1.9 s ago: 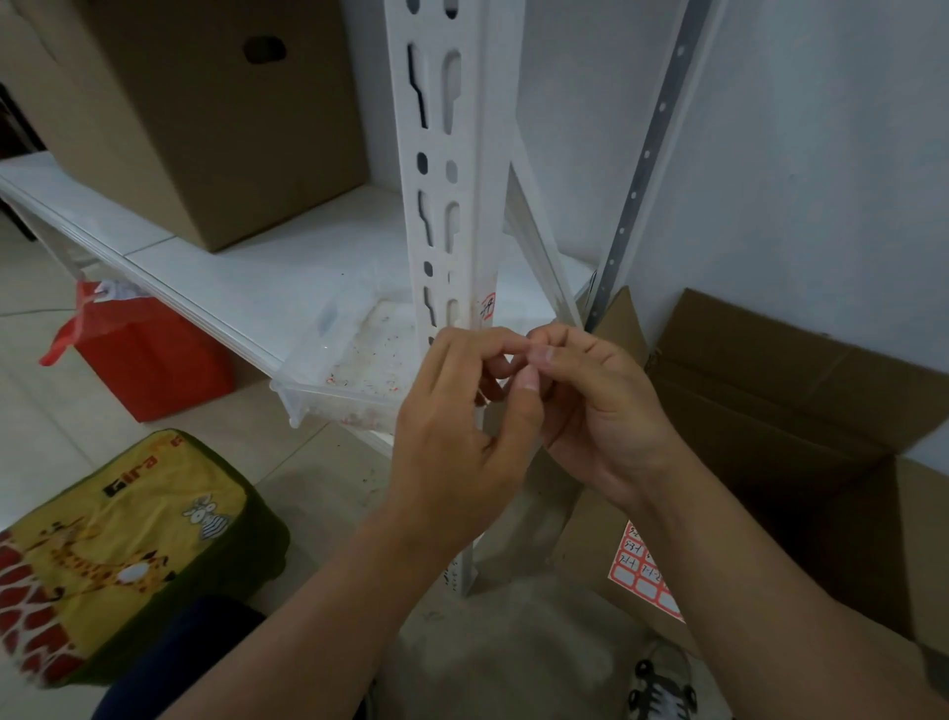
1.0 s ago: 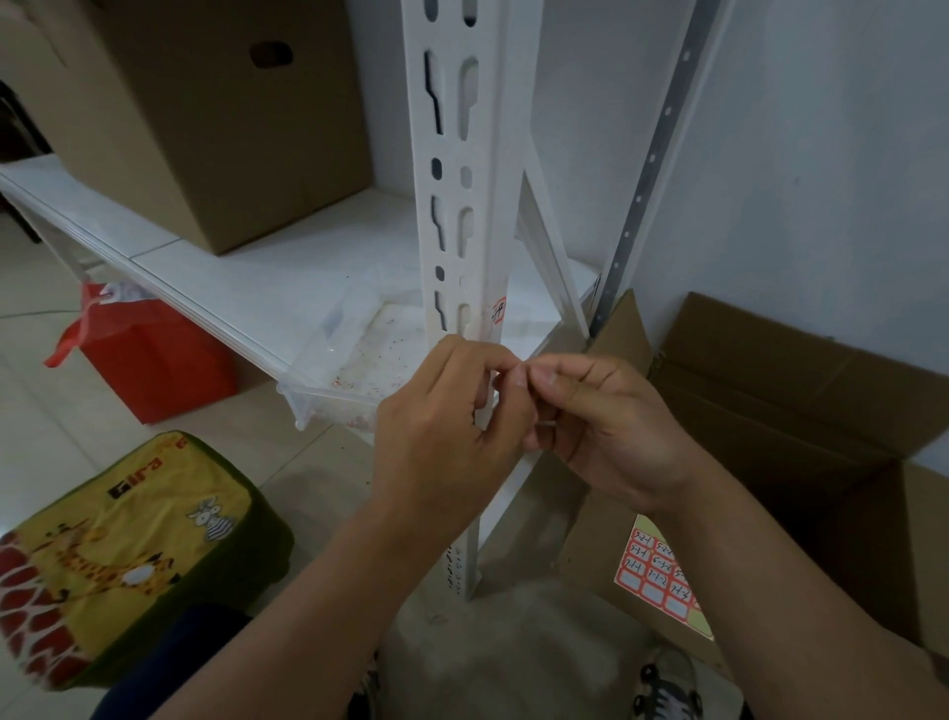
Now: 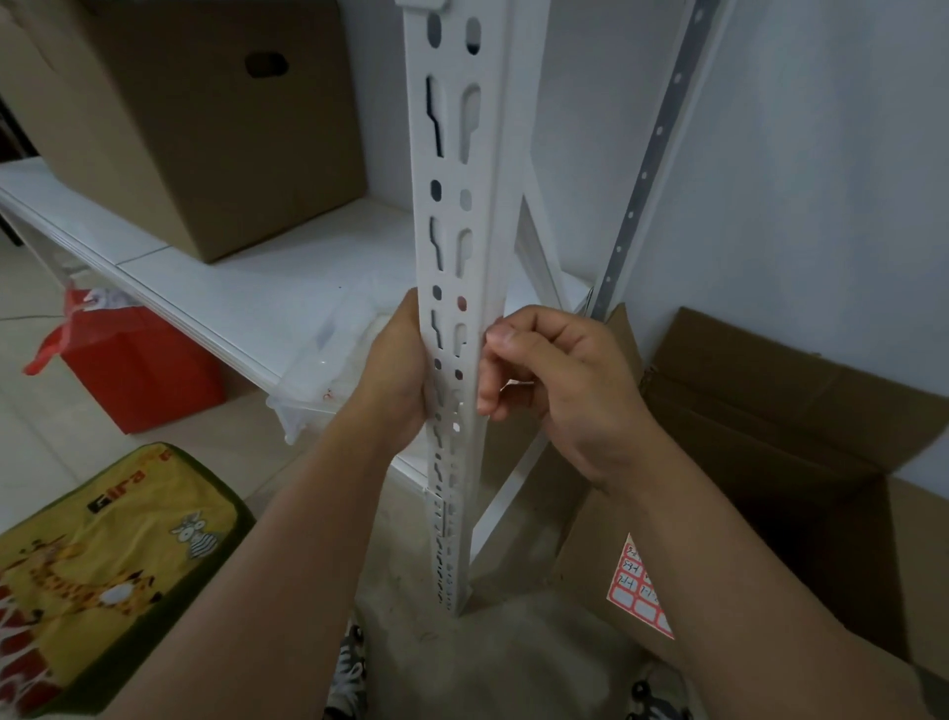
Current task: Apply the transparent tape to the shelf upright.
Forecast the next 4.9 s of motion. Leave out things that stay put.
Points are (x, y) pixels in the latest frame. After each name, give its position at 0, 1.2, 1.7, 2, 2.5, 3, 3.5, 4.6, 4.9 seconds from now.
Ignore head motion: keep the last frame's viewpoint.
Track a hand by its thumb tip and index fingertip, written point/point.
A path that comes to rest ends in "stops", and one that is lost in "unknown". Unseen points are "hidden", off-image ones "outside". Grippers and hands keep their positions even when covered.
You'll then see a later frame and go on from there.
left hand: (434, 289)/(478, 328) (435, 300)/(475, 350) (436, 301)/(476, 347) (406, 288)/(488, 326) (443, 302)/(440, 267) (451, 310)/(439, 266) (449, 311)/(443, 263) (503, 400)/(433, 338) (508, 383)/(429, 335)

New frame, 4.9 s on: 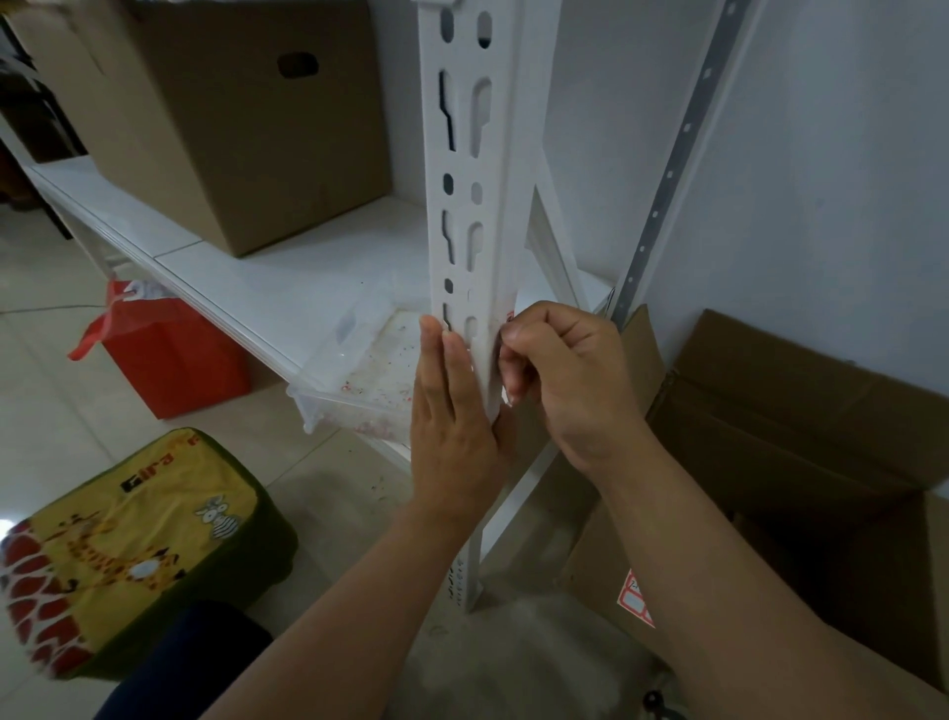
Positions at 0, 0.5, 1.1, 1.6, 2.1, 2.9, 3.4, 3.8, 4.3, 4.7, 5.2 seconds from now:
tiny scrap of sticker tape: hidden hidden hidden hidden hidden (516, 336) (542, 355) (544, 359) (526, 363) (500, 369) (487, 349)
left hand: (520, 380)/(441, 328) (517, 379)/(435, 330) (520, 382)/(440, 333) (519, 382)/(441, 332) (512, 385)/(442, 329) (523, 394)/(451, 331) (529, 353)/(530, 348) (536, 359)/(550, 339) (516, 351)/(529, 364) (478, 347)/(509, 373) (457, 331)/(484, 359)
right hand: (508, 327)/(500, 363) (509, 324)/(500, 363) (506, 317)/(490, 344) (509, 323)/(489, 353) (488, 308)/(495, 338) (520, 328)/(510, 351) (547, 359)/(532, 381) (542, 364)/(530, 386) (528, 374)/(520, 396) (502, 382)/(506, 400) (503, 352)/(498, 335)

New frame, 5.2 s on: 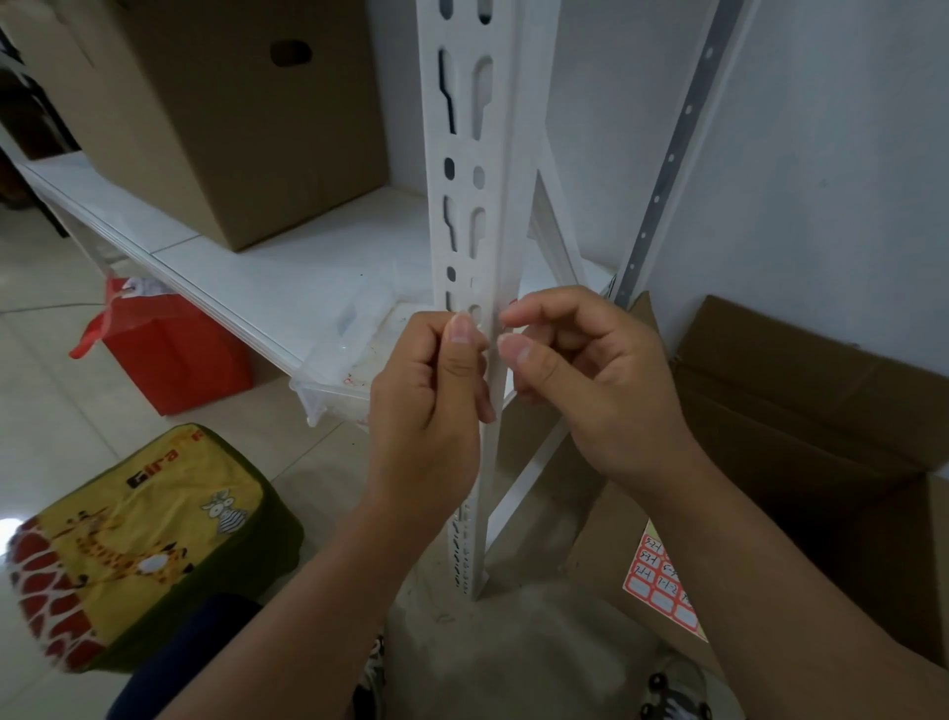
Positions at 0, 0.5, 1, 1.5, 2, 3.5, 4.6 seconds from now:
tiny scrap of sticker tape: (491, 336) (479, 318) hidden hidden hidden hidden hidden
left hand: (460, 319)/(488, 347) (464, 323)/(493, 336) (386, 305)/(425, 363) (412, 315)/(412, 340) (464, 324)/(408, 254) (533, 374)/(425, 292) (528, 381)/(423, 289)
right hand: (507, 339)/(502, 323) (494, 360)/(487, 312) (544, 331)/(522, 305) (509, 337)/(507, 323) (503, 329)/(502, 341) (512, 318)/(500, 349) (515, 329)/(506, 359)

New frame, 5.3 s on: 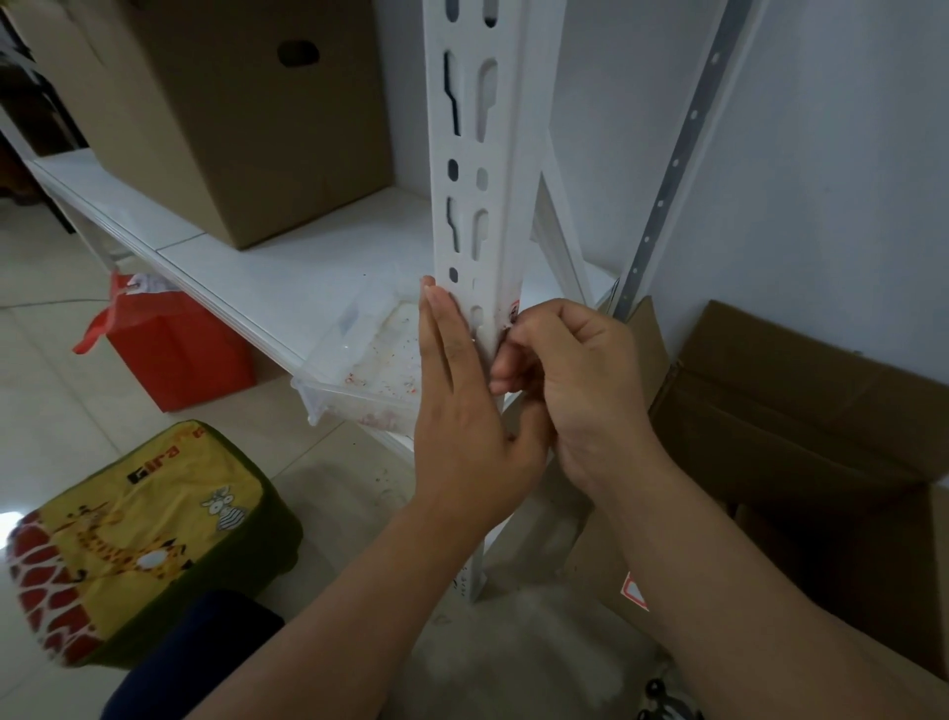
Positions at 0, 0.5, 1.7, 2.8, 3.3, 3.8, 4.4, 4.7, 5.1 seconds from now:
tiny scrap of sticker tape: hidden hidden (534, 341) (501, 356) hidden hidden hidden hidden hidden
left hand: (529, 382)/(426, 290) (532, 377)/(426, 283) (500, 341)/(485, 313) (477, 333)/(504, 361) (394, 299)/(397, 312) (407, 298)/(412, 277) (545, 379)/(429, 304) stops
right hand: (515, 322)/(499, 345) (510, 313)/(497, 340) (539, 345)/(526, 345) (513, 365)/(505, 369) (500, 359)/(504, 374) (505, 334)/(497, 332) (511, 325)/(503, 340) stops

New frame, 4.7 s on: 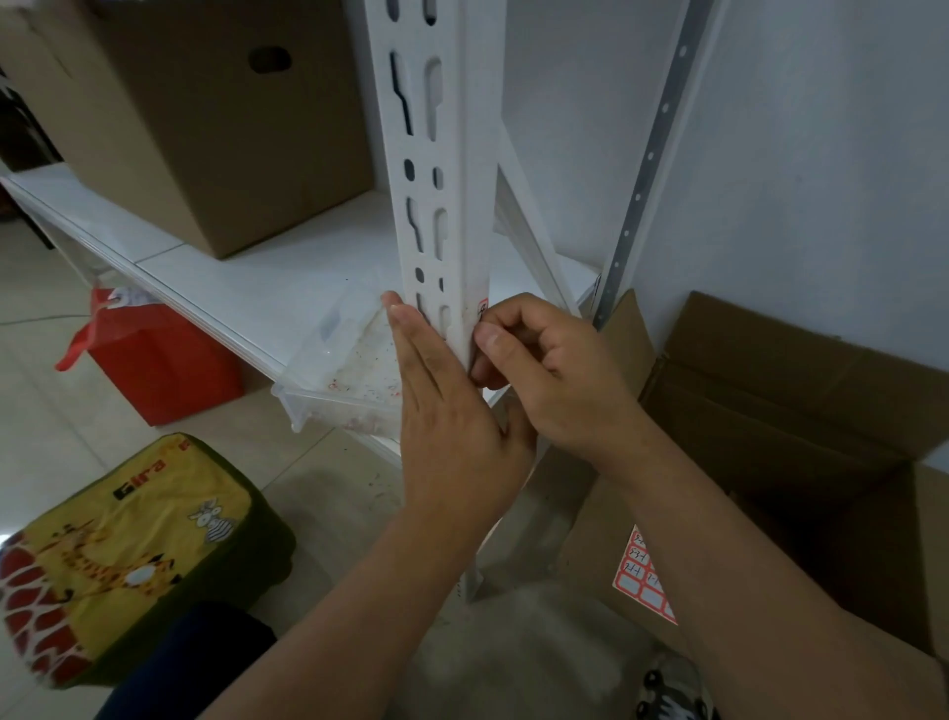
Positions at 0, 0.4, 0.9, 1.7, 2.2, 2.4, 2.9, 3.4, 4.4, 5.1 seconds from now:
left hand: (518, 374)/(398, 308) (519, 380)/(396, 311) (528, 380)/(401, 317) (531, 383)/(402, 318) (527, 385)/(400, 319) (528, 384)/(403, 320) (516, 380)/(401, 318) (518, 383)/(402, 316) (503, 388)/(401, 312) (486, 373)/(433, 302)

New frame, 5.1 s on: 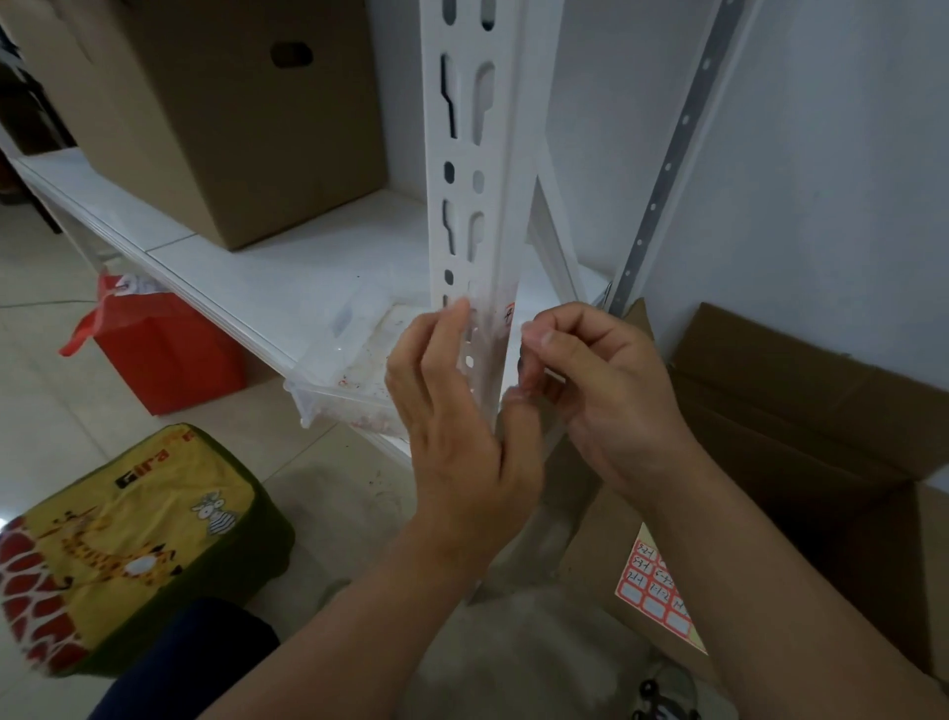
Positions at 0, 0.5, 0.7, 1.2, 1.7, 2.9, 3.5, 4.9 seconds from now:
tiny scrap of sticker tape: (523, 330) (549, 350) (541, 353) hidden hidden hidden hidden hidden
left hand: (511, 377)/(461, 304) (535, 353)/(551, 328) (527, 348)/(553, 362) (427, 312)/(458, 385) (387, 296)/(399, 336) (534, 352)/(418, 278) (530, 358)/(420, 282) (521, 342)/(422, 283)
right hand: (521, 324)/(517, 348) (552, 360)/(539, 371) (543, 364)/(535, 373) (541, 334)/(528, 375) (511, 328)/(503, 336) (513, 335)/(517, 306) (518, 330)/(518, 309) (503, 337)/(497, 336)

